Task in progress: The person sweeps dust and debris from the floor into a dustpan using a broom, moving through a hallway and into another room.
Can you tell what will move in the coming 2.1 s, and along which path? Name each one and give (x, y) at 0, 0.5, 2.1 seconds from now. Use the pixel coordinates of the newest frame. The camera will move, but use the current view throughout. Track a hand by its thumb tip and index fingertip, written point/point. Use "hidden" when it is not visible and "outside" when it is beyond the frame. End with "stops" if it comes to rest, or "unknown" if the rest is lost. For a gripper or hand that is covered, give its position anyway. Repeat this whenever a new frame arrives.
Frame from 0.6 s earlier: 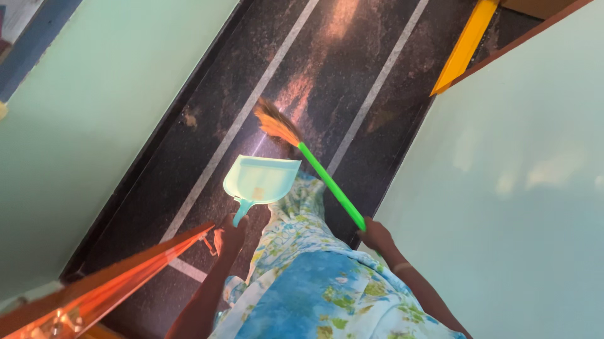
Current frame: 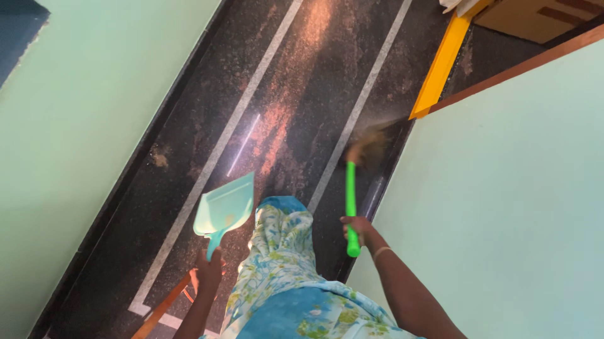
broom with green handle: (351, 181) (330, 141) (301, 78)
light teal plastic dustpan: (225, 210) (205, 196) (253, 179)
left hand: (220, 248)/(218, 253) (211, 228)/(203, 233) (268, 203)/(267, 212)
right hand: (339, 217)/(345, 223) (377, 213)/(383, 206) (334, 120)/(338, 120)

